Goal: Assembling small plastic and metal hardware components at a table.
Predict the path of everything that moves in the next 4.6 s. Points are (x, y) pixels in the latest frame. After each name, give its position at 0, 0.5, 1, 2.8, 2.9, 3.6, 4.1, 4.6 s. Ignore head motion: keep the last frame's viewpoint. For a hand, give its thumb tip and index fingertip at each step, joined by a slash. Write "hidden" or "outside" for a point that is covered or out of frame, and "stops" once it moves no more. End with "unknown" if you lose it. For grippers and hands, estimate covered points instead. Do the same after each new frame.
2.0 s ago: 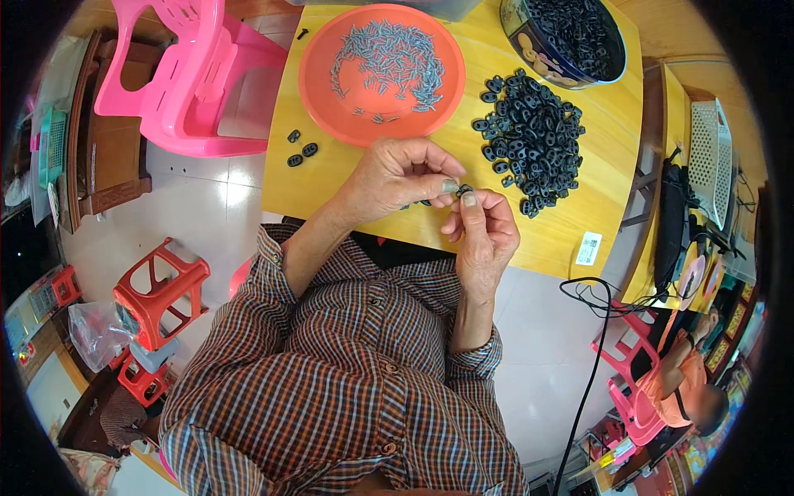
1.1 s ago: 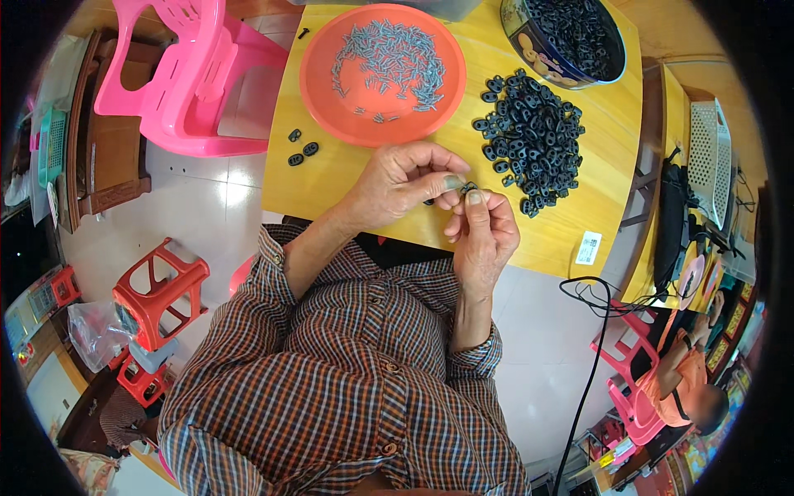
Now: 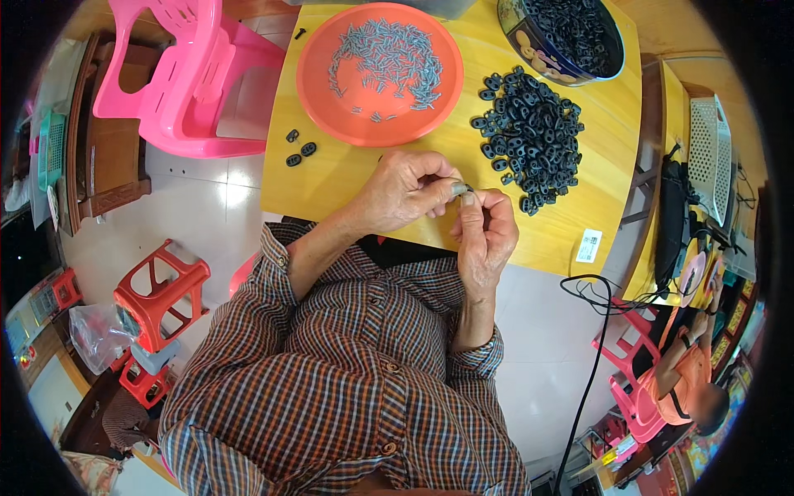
small black plastic insert: (469, 188) (471, 186) (478, 188) (508, 189) (508, 189) (507, 189) (504, 194) (493, 198)
left hand: (454, 185)/(454, 189) (457, 178)/(463, 183) (465, 181)/(468, 186) (478, 199)/(493, 183) (477, 199)/(494, 182) (476, 198)/(486, 182) (475, 195)/(488, 176) (473, 192)/(491, 174)
right hand: (470, 196)/(466, 202) (478, 194)/(471, 197) (483, 195)/(477, 199) (514, 197)/(509, 198) (513, 197)/(509, 198) (515, 198)/(510, 198) (511, 200)/(505, 201) (501, 203)/(495, 207)

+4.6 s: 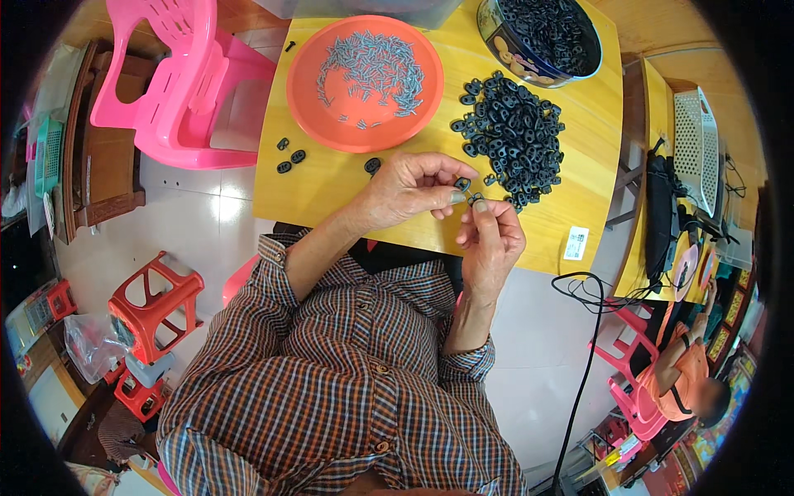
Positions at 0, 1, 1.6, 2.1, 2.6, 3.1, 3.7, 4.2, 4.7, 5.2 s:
black oval plastic housing: (463, 185) (462, 187) (461, 191) (456, 194) (452, 208) (436, 207) hidden hidden hidden hidden
small black plastic insert: (490, 180) (490, 180) (490, 180) (490, 180) (490, 180) (490, 180) (491, 179) (480, 183) (466, 186) (461, 195)
left hand: (457, 194)/(474, 175) (455, 199)/(470, 180) (452, 203)/(469, 184) (449, 204)/(464, 187) (438, 213)/(457, 202) (430, 216)/(442, 203) (413, 194)/(413, 177) (420, 192)/(418, 172) (448, 194)/(450, 182) (450, 186)/(455, 191)
right hand: (485, 203)/(479, 208) (479, 203)/(474, 210) (475, 201)/(470, 208) (473, 204)/(467, 209) (461, 213)/(456, 217) (447, 214)/(445, 216) (491, 187)/(495, 188) (480, 189)/(489, 189) (474, 188)/(472, 190) (473, 194)/(466, 195)

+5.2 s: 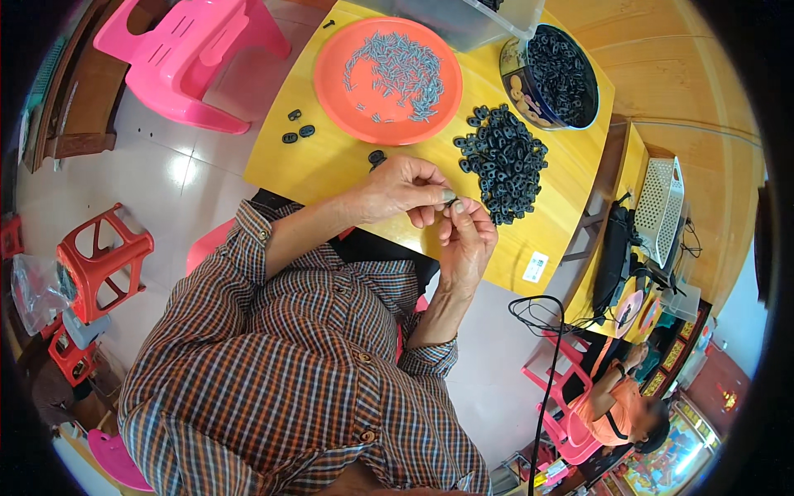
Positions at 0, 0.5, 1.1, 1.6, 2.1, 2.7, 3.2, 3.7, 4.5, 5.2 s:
left hand: (444, 192)/(445, 198) (444, 191)/(442, 196) (429, 185)/(431, 180) (388, 127)/(397, 117) (379, 121)/(392, 108) (395, 134)/(402, 123) (404, 145)/(405, 137) (412, 140)/(418, 135) (433, 188)/(446, 178) (433, 195)/(445, 183)

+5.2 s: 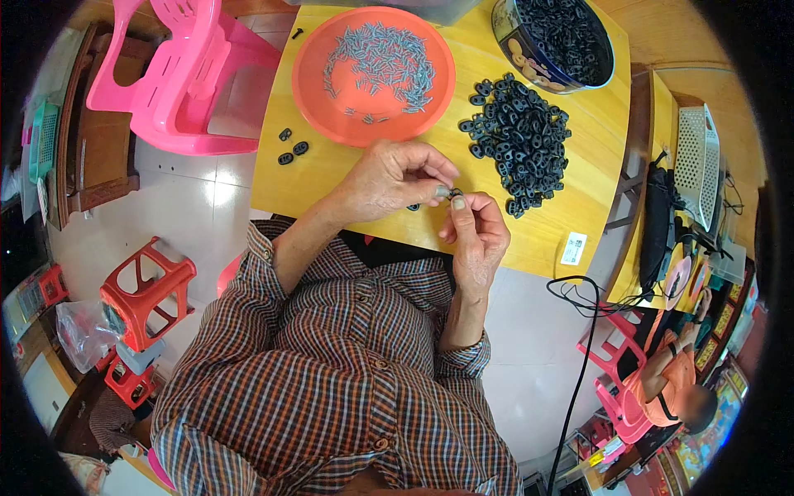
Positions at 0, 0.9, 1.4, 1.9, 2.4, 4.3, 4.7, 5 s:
small black plastic insert: (455, 193) (456, 192) (462, 192) (461, 194) (474, 191) (479, 192) (493, 191) (488, 192)
left hand: (441, 191)/(452, 176) (446, 190)/(453, 177) (445, 185)/(453, 184) (449, 183)/(451, 189) (458, 176)/(462, 179) (462, 187)/(472, 171) (456, 192)/(465, 178) (455, 193)/(465, 184)
right hand: (461, 199)/(456, 202) (459, 202)/(457, 204) (467, 200)/(461, 203) (466, 200)/(461, 206) (478, 199)/(473, 206) (485, 200)/(479, 206) (495, 200)/(492, 202) (490, 201)/(489, 199)

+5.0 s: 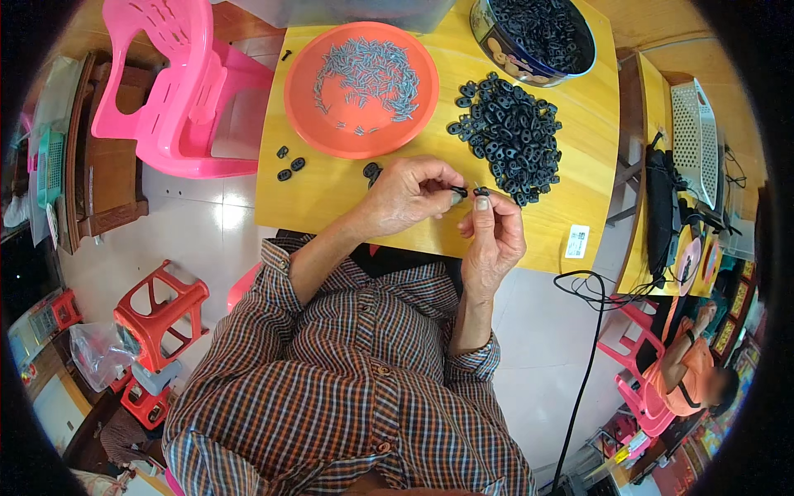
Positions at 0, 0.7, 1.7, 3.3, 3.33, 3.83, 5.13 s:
small black plastic insert: (481, 192) (482, 192) (471, 194) (462, 198) (462, 198) hidden hidden
black oval plastic housing: (459, 191) (456, 182) (460, 182) (457, 194) (457, 194) (452, 201) (418, 178)
left hand: (450, 197)/(459, 187) (453, 189)/(464, 172) (448, 190)/(464, 173) (447, 201)/(465, 187) (447, 201)/(464, 188) (440, 203)/(458, 190) (415, 188)/(414, 172)
right hand: (484, 201)/(483, 199) (486, 201)/(481, 199) (476, 201)/(474, 206) (468, 202)/(464, 210) (468, 202)/(463, 210) (460, 209)/(456, 211) (441, 208)/(447, 197)

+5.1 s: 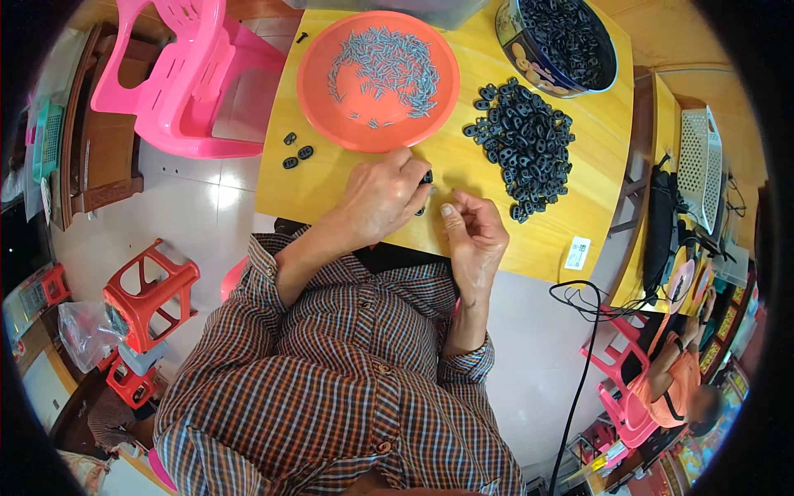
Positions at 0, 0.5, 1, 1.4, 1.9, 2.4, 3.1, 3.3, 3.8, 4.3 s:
left hand: (424, 188)/(424, 171) (424, 187)/(420, 169) (376, 116)/(372, 113) (382, 127)/(375, 126) (367, 102)/(364, 102) (382, 111)/(384, 101) (369, 108)/(378, 101) (367, 104)/(379, 96) (393, 116)/(398, 106) (389, 115)/(388, 109)
right hand: (448, 209)/(454, 198) (457, 205)/(459, 198) (455, 201)/(457, 195) stops

